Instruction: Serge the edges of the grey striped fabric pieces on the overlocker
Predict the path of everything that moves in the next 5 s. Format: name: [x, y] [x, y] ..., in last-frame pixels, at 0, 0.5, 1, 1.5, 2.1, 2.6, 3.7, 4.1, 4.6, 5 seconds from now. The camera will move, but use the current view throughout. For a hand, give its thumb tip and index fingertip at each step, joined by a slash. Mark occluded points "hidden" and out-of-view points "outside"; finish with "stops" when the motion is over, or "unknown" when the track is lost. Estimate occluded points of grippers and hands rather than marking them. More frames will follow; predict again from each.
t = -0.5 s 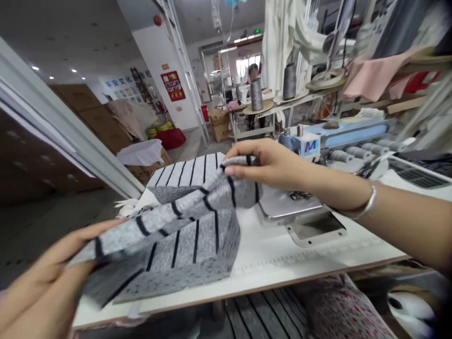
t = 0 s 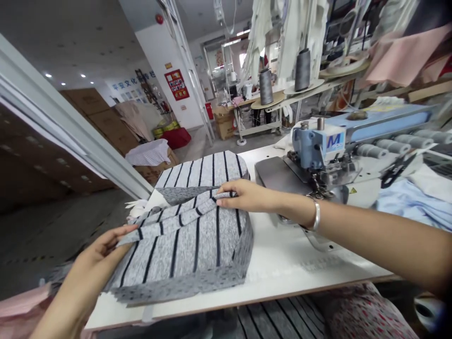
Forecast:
grey striped fabric piece: [177, 221] [186, 219] [186, 230] [183, 229] [176, 228] [312, 210] [324, 216] [312, 191] [325, 190] [341, 211]
left hand: [139, 236]/[135, 226] [147, 235]/[139, 223] [218, 273]/[228, 250] [215, 275]/[225, 259] [204, 240]/[205, 241] unknown
right hand: [216, 202]/[216, 202] [222, 209]/[215, 199] [238, 172]/[229, 167] [229, 249]/[227, 250] [221, 231]/[212, 230] [355, 231]/[324, 218] [335, 244]/[312, 236] [319, 216]/[317, 230] [346, 213]/[328, 223] [356, 224]/[341, 231]

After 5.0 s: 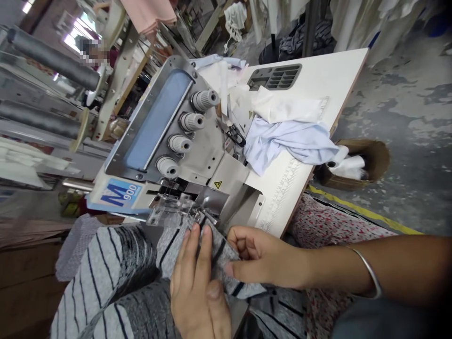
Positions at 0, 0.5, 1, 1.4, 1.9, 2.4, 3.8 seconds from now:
grey striped fabric piece: [212, 256] [207, 255] [210, 254] [210, 258] [221, 265] [215, 260] [223, 263]
left hand: [213, 284]/[207, 230] [178, 264]/[185, 231] [297, 301]/[282, 280] [288, 324]/[292, 317] [290, 310]/[280, 294] [285, 324]/[290, 311] outside/[332, 335]
right hand: [219, 282]/[233, 258] [213, 256]/[240, 250] [282, 260]/[266, 292] [280, 272]/[261, 302] [298, 320]/[313, 327] [293, 300]/[300, 320] outside

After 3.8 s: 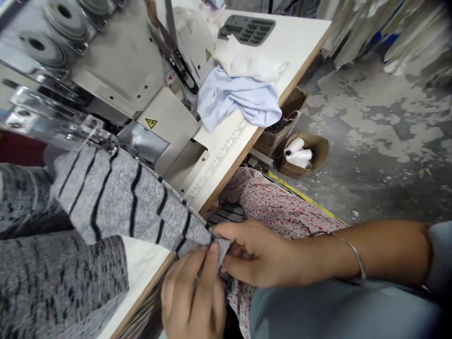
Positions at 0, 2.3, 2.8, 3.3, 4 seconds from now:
grey striped fabric piece: [131, 202] [46, 182] [37, 163] [146, 230] [211, 265]
right hand: [221, 271]/[231, 263] [118, 173]/[141, 198] [151, 188]/[160, 202] [138, 162]/[150, 165] [222, 213]/[223, 210]

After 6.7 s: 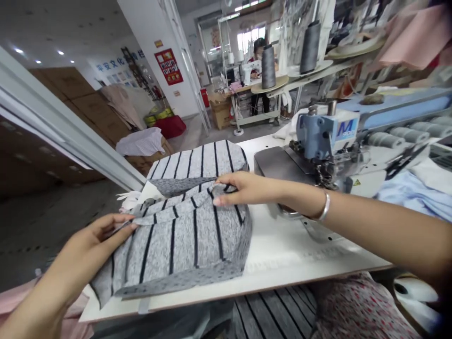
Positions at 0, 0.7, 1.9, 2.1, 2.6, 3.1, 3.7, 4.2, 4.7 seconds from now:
grey striped fabric piece: [173, 215] [170, 227] [176, 230] [179, 228] [188, 214] [315, 216] [302, 199] [322, 206] [312, 187]
left hand: [143, 219]/[136, 216] [207, 253]/[208, 240] [216, 256]/[217, 260] [216, 255]/[214, 253] [179, 216]/[176, 219] [308, 155]/[290, 159] [316, 211]/[328, 182] [327, 201]/[321, 186] [347, 218]/[344, 199]
right hand: [214, 201]/[216, 197] [230, 171]/[224, 163] [226, 245]/[228, 252] [223, 238]/[225, 244] [209, 215]/[201, 206] [349, 231]/[324, 217] [336, 235]/[328, 246] [340, 240]/[325, 247] [332, 207]/[327, 214]

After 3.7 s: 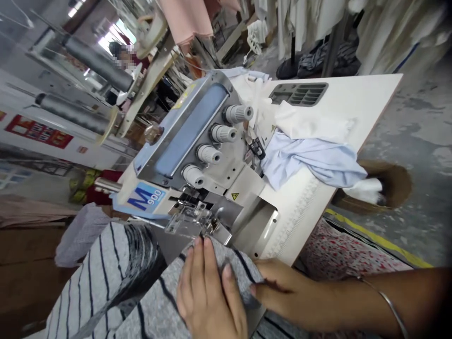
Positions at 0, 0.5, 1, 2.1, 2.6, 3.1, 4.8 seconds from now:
grey striped fabric piece: [191, 287] [219, 267] [179, 287] [222, 278] [220, 268] [227, 270] hidden
left hand: [223, 268]/[207, 238] [219, 259]/[210, 239] [214, 324]/[225, 256] [204, 279]/[205, 239] outside/[302, 331] outside unknown
right hand: [244, 294]/[248, 307] [242, 314]/[245, 311] [221, 273]/[225, 278] [235, 284]/[241, 278] [309, 289]/[276, 336] outside unknown

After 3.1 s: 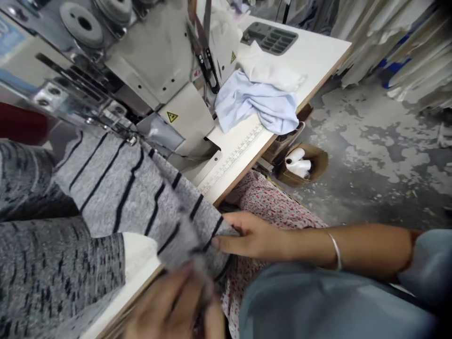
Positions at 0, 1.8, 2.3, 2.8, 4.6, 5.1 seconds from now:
grey striped fabric piece: [145, 193] hidden [108, 177] [43, 153] hidden hidden

